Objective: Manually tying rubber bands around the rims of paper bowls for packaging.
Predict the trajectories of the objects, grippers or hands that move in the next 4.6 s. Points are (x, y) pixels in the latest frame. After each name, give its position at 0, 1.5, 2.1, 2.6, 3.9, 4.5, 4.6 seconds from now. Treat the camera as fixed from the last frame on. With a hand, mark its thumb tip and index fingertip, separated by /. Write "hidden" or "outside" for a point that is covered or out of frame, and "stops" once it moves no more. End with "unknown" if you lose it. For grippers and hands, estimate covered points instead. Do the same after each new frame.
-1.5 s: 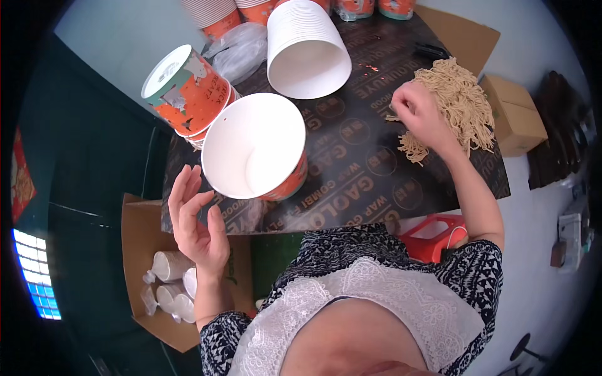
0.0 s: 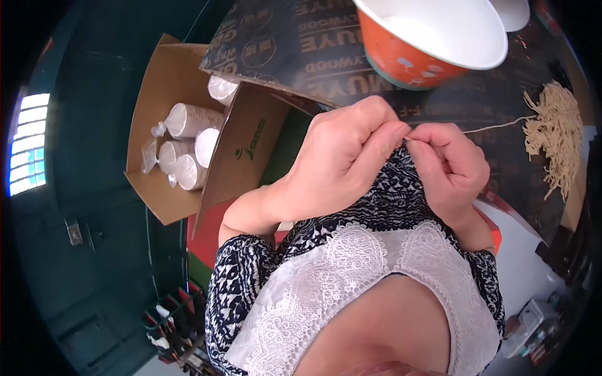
orange paper bowl with white interior: (428, 36) (428, 36) (438, 4) (439, 4) (466, 11) (470, 16) (472, 17)
tan piece of string: (466, 133) (508, 136) (511, 138) (510, 138) (530, 152) (523, 152) (516, 147)
left hand: (396, 131)/(391, 141) (383, 23)/(377, 25) (431, 21)/(443, 20) (430, 31)/(441, 31) (489, 123)/(471, 100) (460, 93)/(480, 97) (458, 86)/(484, 88)
right hand: (406, 139)/(410, 135) (453, 100)/(464, 110) (457, 95)/(469, 107) (456, 81)/(469, 95) (482, 126)/(499, 134) (466, 116)/(475, 119) (465, 114)/(474, 118)

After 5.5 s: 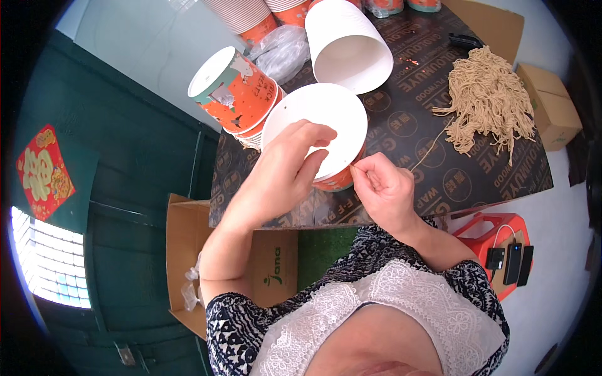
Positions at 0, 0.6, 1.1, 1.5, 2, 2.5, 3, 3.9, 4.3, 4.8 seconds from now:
orange paper bowl with white interior: (318, 135) (318, 137) (326, 152) (321, 153) (319, 148) (316, 151) (311, 141) (299, 164) (343, 138) (350, 140)
tan piece of string: (413, 169) (412, 172) (379, 154) (378, 149) (374, 151) (373, 154) (367, 153) (384, 142) (423, 156) (422, 199)
left hand: (321, 156)/(332, 139) (325, 152)/(325, 151) (321, 154)/(322, 151) (320, 150)/(320, 146) (317, 148)/(317, 144) (319, 150)/(320, 146) (312, 145)/(315, 144) (340, 148)/(340, 154) (383, 134)/(384, 137) (407, 128)/(394, 138)
right hand: (354, 171)/(361, 173) (349, 178)/(355, 173) (382, 151)/(380, 147) (382, 145)/(382, 142) (379, 148)/(381, 145) (378, 150)/(380, 146) (373, 153)/(375, 150) (389, 147)/(390, 162) (437, 176)/(438, 187) (433, 210)/(439, 206)

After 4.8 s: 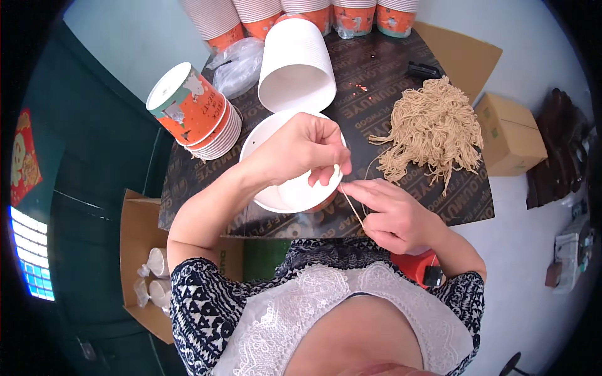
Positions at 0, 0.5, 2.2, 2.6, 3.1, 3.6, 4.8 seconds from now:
orange paper bowl with white interior: (293, 164) (307, 169) (305, 158) (301, 155) (311, 152) (315, 154) (317, 148)
tan piece of string: (359, 219) (362, 159) (361, 160) (355, 156) (360, 165) stops
left hand: (347, 156)/(334, 164) (354, 186)/(355, 184) (348, 172)/(351, 165) (341, 170)/(341, 164) (349, 175)/(348, 170) (353, 174)/(352, 170) (357, 177)/(352, 166)
right hand: (370, 229)/(377, 225) (368, 165)/(368, 171) (362, 175)/(361, 167) (363, 171)/(360, 159) (359, 179)/(357, 172) (367, 177)/(371, 176) (367, 168)/(363, 172)

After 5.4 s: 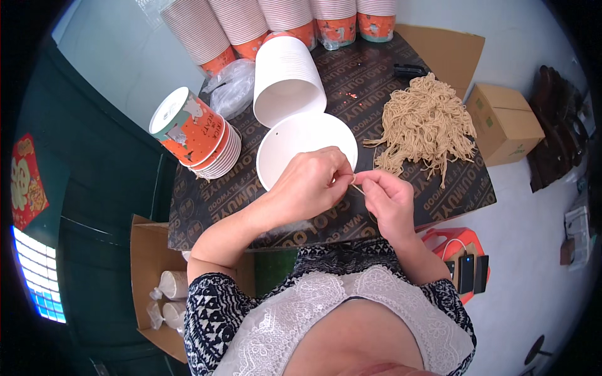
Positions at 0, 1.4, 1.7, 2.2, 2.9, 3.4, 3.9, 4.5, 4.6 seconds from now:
orange paper bowl with white interior: (308, 160) (287, 167) (308, 146) (310, 149) (307, 149) (300, 157) stops
tan piece of string: (358, 189) (350, 171) (364, 138) (345, 142) (343, 153) (333, 151) (325, 152) stops
left hand: (345, 179)/(342, 176) (324, 198)/(313, 191) (342, 181)/(346, 170) (352, 220)/(342, 224) (292, 190)/(294, 178) (305, 197)/(302, 191) (293, 184)/(296, 170) (315, 178)/(314, 178) (315, 178)/(312, 181)
right hand: (364, 181)/(353, 183) (382, 185)/(373, 194) (400, 153)/(389, 167) (374, 191)/(372, 169) (348, 198)/(351, 197) (347, 193)/(351, 195) (342, 187)/(345, 188) stops

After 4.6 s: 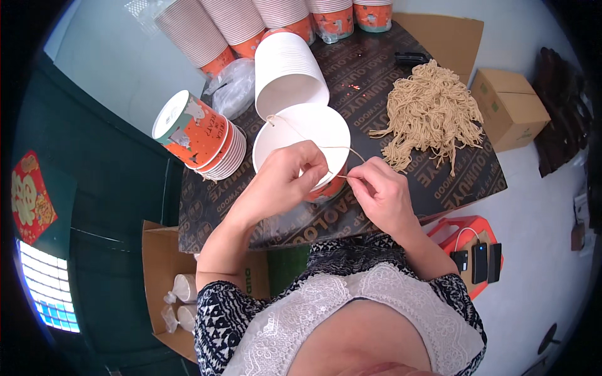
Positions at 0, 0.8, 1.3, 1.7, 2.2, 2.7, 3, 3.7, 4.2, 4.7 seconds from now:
tan piece of string: (327, 147) (339, 146) (333, 152) (336, 155) (337, 156) (320, 139) (312, 139) (312, 134) (312, 142) (307, 143)
left hand: (321, 173)/(318, 177) (341, 176)/(342, 171) (340, 172)/(337, 170) (342, 174)/(337, 172) (343, 176)/(336, 170) (332, 174)/(329, 171) (331, 174)/(328, 172) (328, 167)/(326, 163) (325, 179)/(322, 173) (329, 177)/(326, 173)
right hand: (351, 180)/(352, 177) (358, 156)/(352, 148) (361, 156)/(360, 149) (350, 169)/(354, 164) (353, 168)/(354, 164) (346, 171)/(341, 162) (346, 172)/(345, 168) (348, 177)/(350, 174) (345, 171)/(348, 167) (349, 176)/(352, 172)

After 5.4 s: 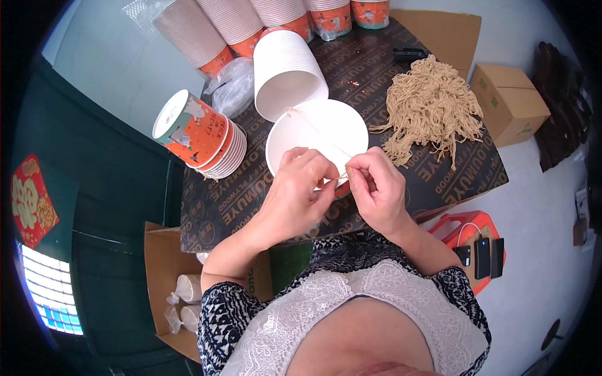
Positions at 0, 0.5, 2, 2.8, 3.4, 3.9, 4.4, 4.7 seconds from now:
orange paper bowl with white interior: (317, 146) (317, 147) (299, 175) (118, 151) (169, 115) (195, 130) (186, 131) (186, 131)
tan piece of string: (326, 139) (327, 141) (308, 154) (160, 167) hidden hidden hidden hidden
left hand: (329, 182)/(329, 179) (334, 177)/(334, 175) (257, 182)/(253, 190) (139, 112)/(135, 110) (199, 70)/(188, 68) (198, 103)/(188, 108) (237, 100)/(227, 91) (264, 97)/(254, 97)
right hand: (350, 171)/(353, 166) (349, 181)/(349, 176) (352, 201)/(349, 199) (393, 175)/(383, 173) (394, 169)/(385, 169) (379, 174)/(369, 175) (359, 164)/(352, 158) (342, 110)/(344, 96)

